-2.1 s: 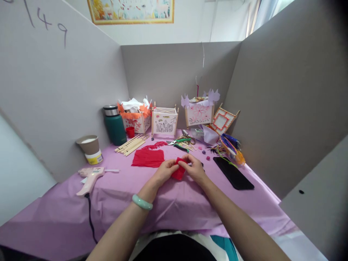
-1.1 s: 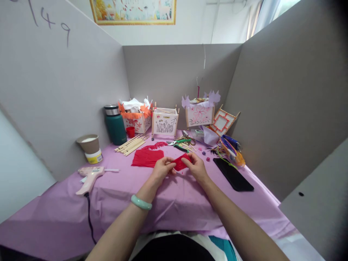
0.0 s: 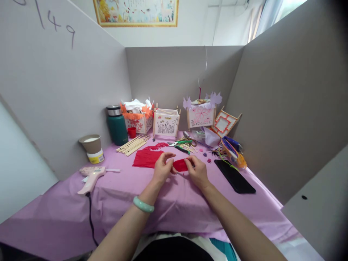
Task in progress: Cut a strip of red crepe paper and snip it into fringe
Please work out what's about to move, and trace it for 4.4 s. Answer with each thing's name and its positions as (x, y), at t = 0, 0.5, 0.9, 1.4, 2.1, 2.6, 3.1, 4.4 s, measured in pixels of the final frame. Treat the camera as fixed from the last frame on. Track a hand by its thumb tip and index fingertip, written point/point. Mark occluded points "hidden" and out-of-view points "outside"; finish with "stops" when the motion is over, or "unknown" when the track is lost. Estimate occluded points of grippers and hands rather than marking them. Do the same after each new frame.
small folded red crepe paper strip: (181, 165) (181, 164) (173, 160) (171, 160) stops
black-handled scissors: hidden (190, 168) (192, 169) (188, 163) (183, 169) stops
left hand: (176, 159)/(174, 156) (181, 162)/(179, 162) (173, 160)/(171, 159) (170, 158)/(169, 158) stops
right hand: (186, 160)/(186, 162) (190, 157)/(188, 160) (201, 171)/(195, 169) (186, 166)/(185, 158) (184, 176)/(180, 165) (185, 176)/(180, 166) (186, 175)/(181, 166) (187, 174)/(180, 167)

